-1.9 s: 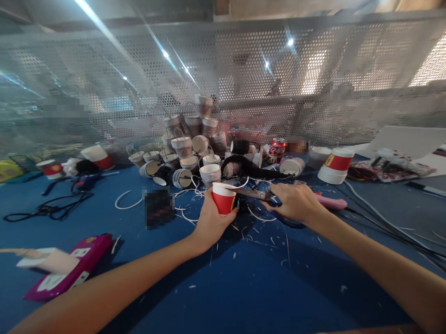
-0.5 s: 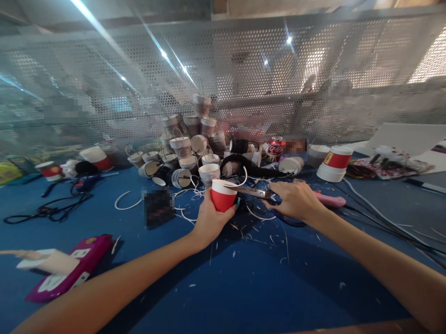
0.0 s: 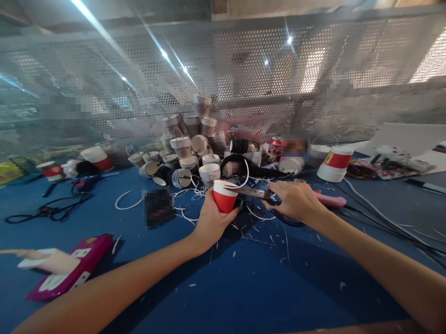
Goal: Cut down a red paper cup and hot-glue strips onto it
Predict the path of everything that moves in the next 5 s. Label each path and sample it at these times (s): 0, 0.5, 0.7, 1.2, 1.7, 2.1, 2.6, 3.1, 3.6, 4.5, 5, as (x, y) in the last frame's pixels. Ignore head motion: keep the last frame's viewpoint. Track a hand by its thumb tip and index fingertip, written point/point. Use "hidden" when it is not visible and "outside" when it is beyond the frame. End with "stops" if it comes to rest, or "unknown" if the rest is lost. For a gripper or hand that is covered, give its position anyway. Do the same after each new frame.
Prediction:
right hand: (265, 197)/(271, 192) (265, 199)/(271, 193) (263, 197)/(269, 190) (267, 194)/(274, 191) (261, 198)/(268, 187) (261, 201)/(267, 189) (255, 204)/(265, 194) (258, 202)/(266, 193) (261, 200)/(269, 192) (257, 205)/(267, 196) (258, 203)/(267, 194)

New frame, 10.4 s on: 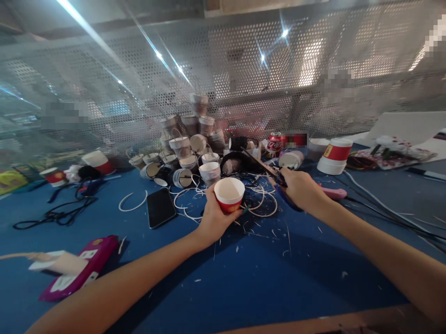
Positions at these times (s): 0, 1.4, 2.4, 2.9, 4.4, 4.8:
red paper cup: (229, 196) (239, 192) (244, 200) stops
blue-handled scissors: (275, 174) (278, 173) (280, 191) (280, 190) (280, 192) (277, 193)
left hand: (240, 209)/(220, 183) (245, 203)/(236, 184) (252, 213)/(240, 192) (251, 213)/(240, 190) (249, 216)/(246, 192) (250, 217)/(246, 193)
right hand: (272, 182)/(279, 182) (274, 178)/(284, 180) (272, 193)/(283, 190) (271, 195)/(280, 191) stops

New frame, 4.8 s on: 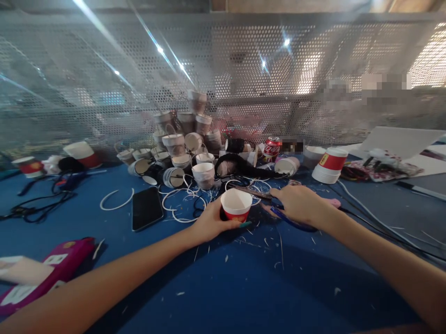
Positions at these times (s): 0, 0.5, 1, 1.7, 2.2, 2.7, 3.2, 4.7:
blue-handled scissors: (271, 199) (275, 199) (274, 201) (276, 200) (276, 201) (275, 202) (277, 189) (275, 201)
right hand: (266, 204)/(272, 198) (272, 203)/(274, 196) (269, 206)/(272, 197) (274, 204)/(276, 195) (270, 206)/(275, 199) (269, 206)/(276, 201) (273, 196)/(279, 194) (267, 206)/(276, 198)

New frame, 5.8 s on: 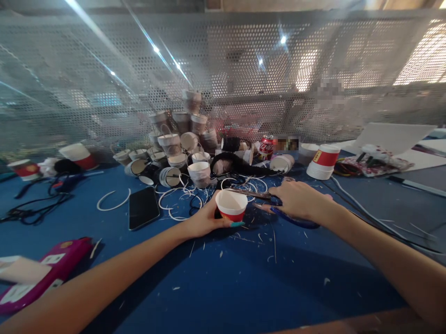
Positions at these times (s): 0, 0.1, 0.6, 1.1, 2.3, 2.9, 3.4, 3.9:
left hand: (234, 223)/(234, 193) (234, 223)/(234, 193) (239, 228)/(235, 197) (239, 230)/(236, 195) (239, 231)/(237, 196) (236, 233)/(239, 200) stops

